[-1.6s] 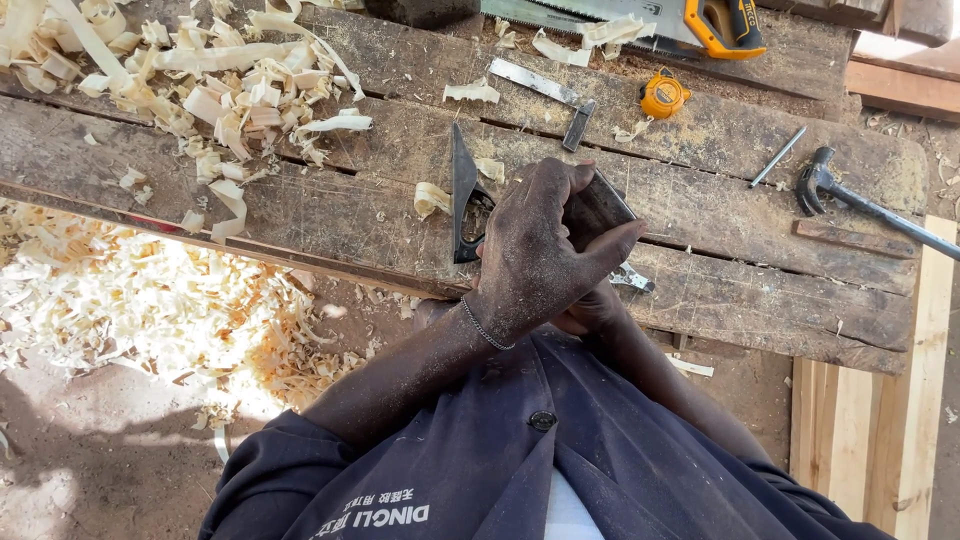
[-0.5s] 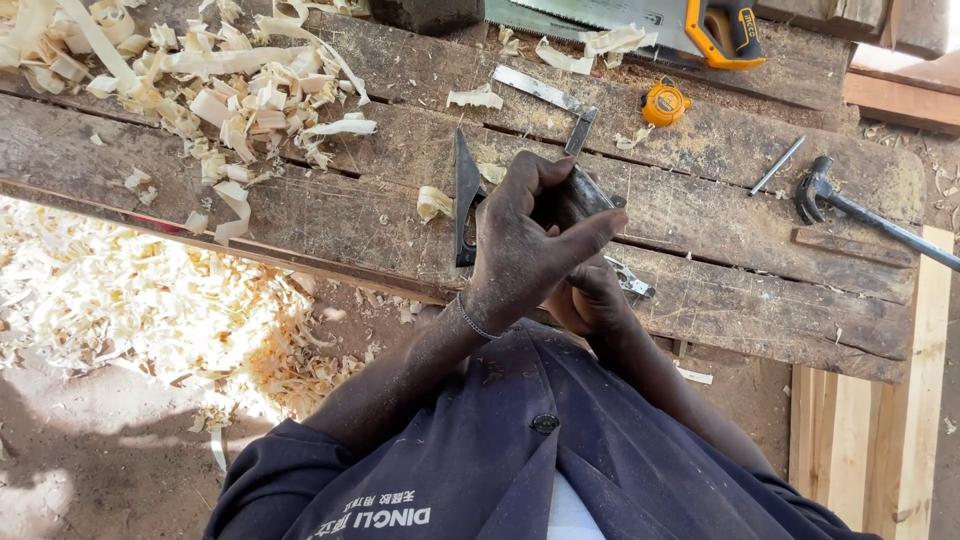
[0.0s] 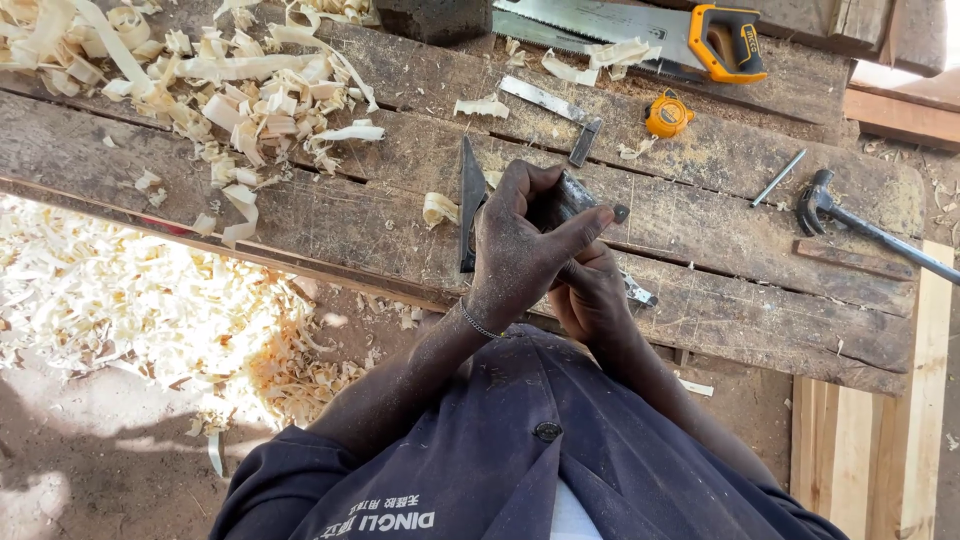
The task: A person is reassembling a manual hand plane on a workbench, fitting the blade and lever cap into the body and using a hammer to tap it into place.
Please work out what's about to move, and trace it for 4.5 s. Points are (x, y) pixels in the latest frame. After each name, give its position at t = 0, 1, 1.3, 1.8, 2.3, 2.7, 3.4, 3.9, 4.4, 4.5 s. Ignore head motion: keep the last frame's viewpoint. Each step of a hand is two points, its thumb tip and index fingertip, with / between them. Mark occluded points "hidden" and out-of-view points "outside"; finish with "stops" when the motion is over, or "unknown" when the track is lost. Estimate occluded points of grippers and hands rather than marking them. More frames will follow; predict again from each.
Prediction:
steel plane blade assembly: (570, 207) (524, 233) (465, 212) (481, 233) (478, 237) (478, 259) (475, 223) (489, 242) (487, 272) (489, 275)
silver lever cap with red label: (636, 291) (636, 291) (614, 283) (576, 247) (487, 239) (488, 264) (503, 246) (490, 268) (483, 300) (487, 308)
left hand: (598, 208)/(554, 178) (567, 193)/(540, 174) (449, 154)/(481, 175) (487, 159)/(531, 189) (500, 153)/(536, 189) (513, 164)/(518, 171) (478, 149)/(530, 179) (508, 163)/(547, 206) (500, 180)/(533, 188) (494, 197)/(525, 193)
right hand: (553, 250)/(540, 254) (553, 249)/(550, 250) (626, 301)/(629, 272) (601, 250)/(588, 259) (511, 242)/(539, 250) (510, 246)/(527, 270) (526, 233)/(557, 248) (535, 236)/(563, 238) (518, 266)/(539, 277) (518, 282)/(543, 285)

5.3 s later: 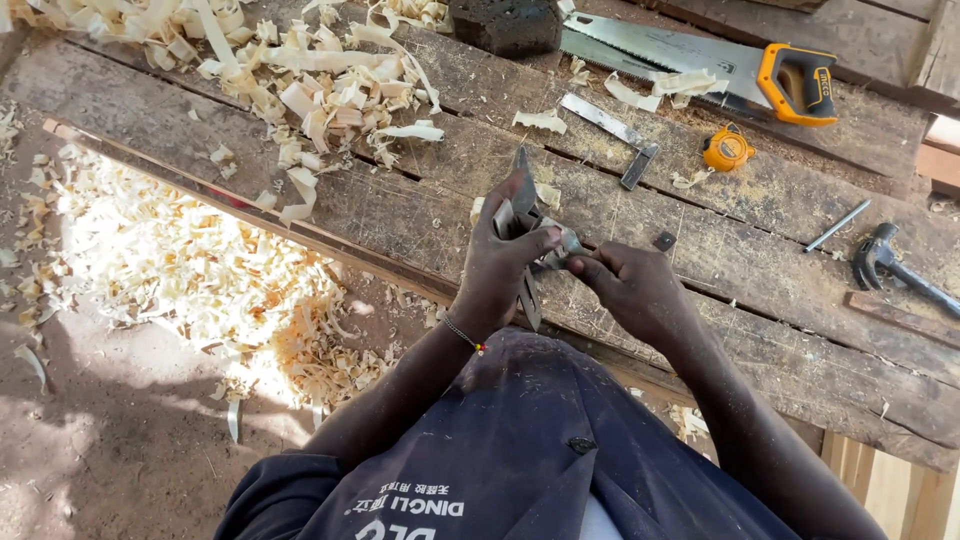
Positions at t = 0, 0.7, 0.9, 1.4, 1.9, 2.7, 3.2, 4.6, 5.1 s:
steel plane blade assembly: (521, 262) (535, 271) (534, 264) (519, 265) (526, 283) (529, 354) (542, 375) (494, 286) (507, 293)
silver lever cap with red label: (559, 247) (572, 245) (586, 238) (579, 266) (550, 296) (561, 369) (583, 402) (601, 284) (620, 295)
left hand: (561, 236)/(525, 182) (562, 216)/(549, 209) (517, 186)/(541, 217) (524, 187)/(571, 222) (533, 208)/(590, 237) (539, 368)/(584, 290) (584, 428)/(595, 363) (478, 204)/(515, 229) (495, 211)/(528, 237)
right hand: (569, 262)/(591, 282) (566, 249)/(573, 277) (581, 240)/(585, 271) (567, 272)/(602, 299) (551, 303)/(592, 315) (570, 358)/(584, 377) (592, 423)/(623, 407) (602, 294)/(607, 293) (648, 262)/(640, 259)

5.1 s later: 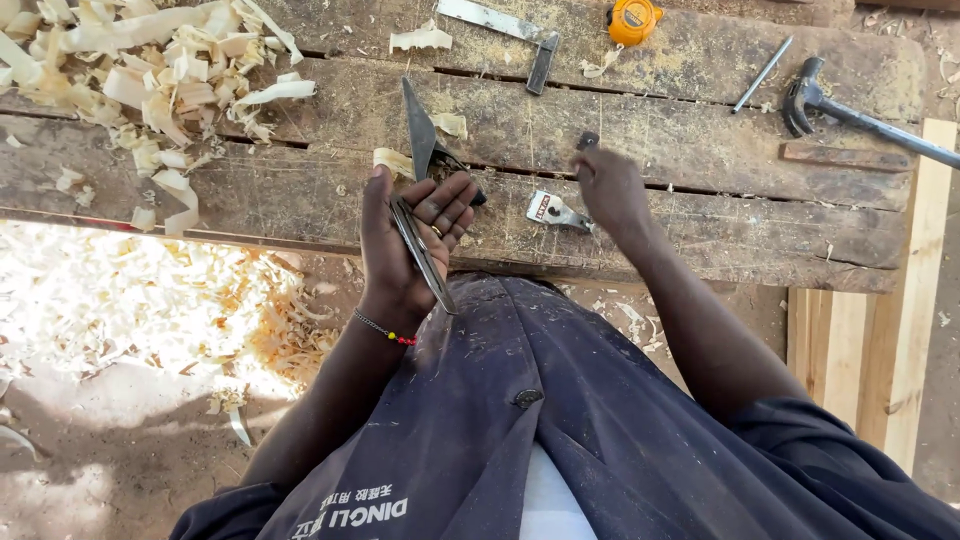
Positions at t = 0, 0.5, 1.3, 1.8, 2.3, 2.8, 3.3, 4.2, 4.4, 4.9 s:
steel plane blade assembly: (422, 255) (389, 265) (479, 233) (473, 236) (457, 243) (501, 234) (507, 235) (501, 237) stops
claw hammer: (850, 117) (867, 118) (658, 209) (597, 216) (602, 215) (583, 224) (578, 221) (640, 200) (665, 213) (654, 203)
left hand: (376, 169)/(427, 186) (341, 190)/(401, 194) (462, 154)/(498, 182) (461, 156)/(498, 182) (438, 162)/(477, 188) (497, 176)/(522, 210) (500, 175)/(518, 209) (492, 178)/(512, 211) stops
right hand: (577, 169)/(570, 168) (794, 122)/(818, 91) (642, 211)/(631, 221) (587, 218)/(583, 238) (598, 220)/(594, 238) (585, 227)/(577, 248) (578, 220)/(571, 241) (630, 200)/(634, 207) (622, 203)/(639, 188) (555, 231)/(559, 209)

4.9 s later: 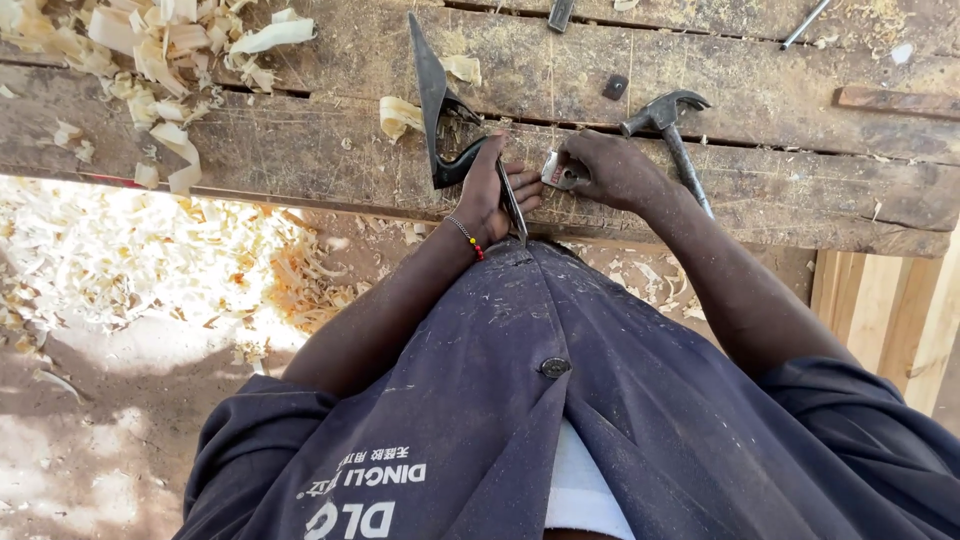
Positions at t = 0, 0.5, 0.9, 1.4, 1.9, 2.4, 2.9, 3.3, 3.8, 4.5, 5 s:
right hand: (571, 190)/(578, 166) (570, 190)/(576, 163) (569, 188)/(575, 168) (567, 189)/(564, 155) (565, 186)/(561, 148) (565, 182)/(563, 149) (565, 182)/(574, 166) (566, 179)/(567, 150) stops

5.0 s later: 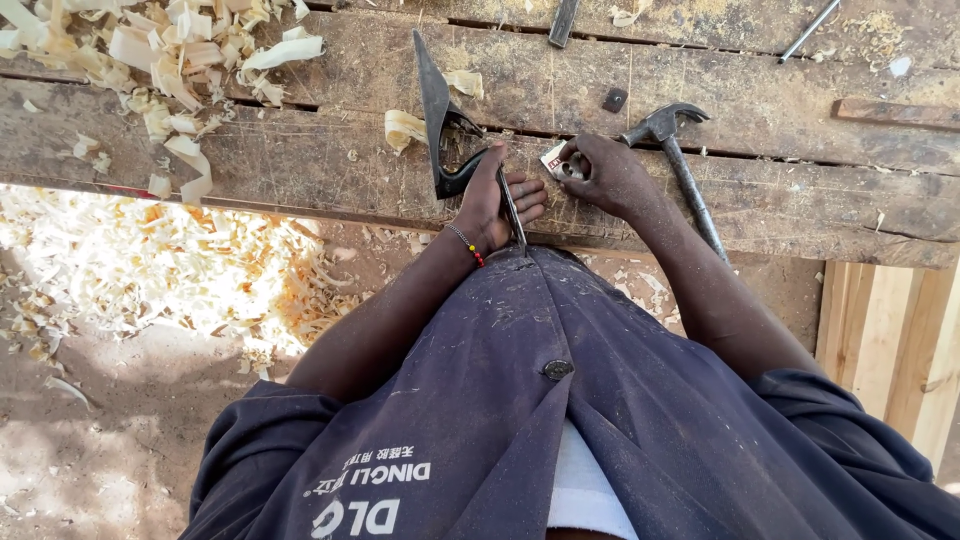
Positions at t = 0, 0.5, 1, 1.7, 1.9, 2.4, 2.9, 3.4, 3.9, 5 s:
black hand plane body: (439, 118) (439, 118) (439, 118) (439, 118) (439, 118) (439, 118) (435, 118) (280, 176) (363, 163) (380, 145)
steel plane blade assembly: (510, 206) (510, 207) (509, 208) (505, 206) (513, 210) (534, 197) (551, 179) (558, 149) (420, 149) (429, 159)
left hand: (502, 143)/(526, 177) (501, 144)/(526, 177) (499, 147)/(524, 178) (494, 146)/(521, 176) (488, 134)/(518, 163) (494, 136)/(467, 123) (437, 136)/(412, 105) (322, 202)/(279, 167) (409, 193)/(341, 139) (424, 184)/(357, 118)
right hand: (560, 185)/(564, 159) (562, 184)/(567, 160) (576, 151)/(576, 150) (591, 144)/(580, 143) (540, 183)/(534, 180) (522, 199)/(525, 201) (545, 181)/(543, 173) (554, 146)/(563, 114) (427, 199)/(435, 132) (433, 186)/(450, 131)

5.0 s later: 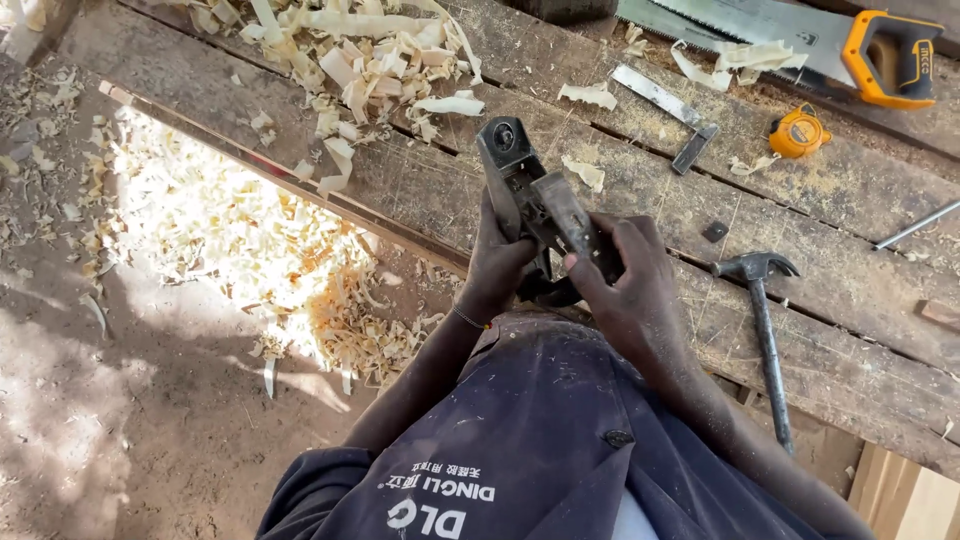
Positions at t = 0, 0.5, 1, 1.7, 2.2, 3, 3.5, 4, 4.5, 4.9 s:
black hand plane body: (525, 202) (540, 206) (547, 214) (540, 237) (555, 242) (557, 250) (565, 267) (562, 266) (564, 268) (565, 273)
steel plane blade assembly: (573, 228) (568, 225) (562, 231) (538, 247) (562, 264) (550, 293) (563, 257) (564, 254) (557, 342) (559, 353)
silver lever cap with red label: hidden hidden hidden (651, 270) (667, 263) (563, 278) (570, 300) (570, 299) (569, 306) (571, 312)
small dark square nut: (715, 231) (715, 231) (715, 231) (715, 231) (715, 231) (715, 231) (713, 232) (717, 182) (567, 272) (564, 284)
left hand: (545, 245)/(506, 175) (563, 248)/(537, 181) (561, 260)/(548, 194) (533, 250)/(589, 218) (561, 267)/(575, 218) (552, 300)/(580, 234) (534, 307)/(609, 247) (544, 307)/(603, 253) (554, 295)/(586, 249) (557, 303)/(586, 258)
right hand: (572, 250)/(595, 212) (560, 252)/(581, 212) (554, 258)/(583, 214) (648, 305)/(653, 285) (674, 273)/(681, 266) (556, 346)/(561, 321) (733, 218)/(730, 220) (722, 196)/(720, 178) (571, 282)/(571, 256) (566, 294)/(564, 271)

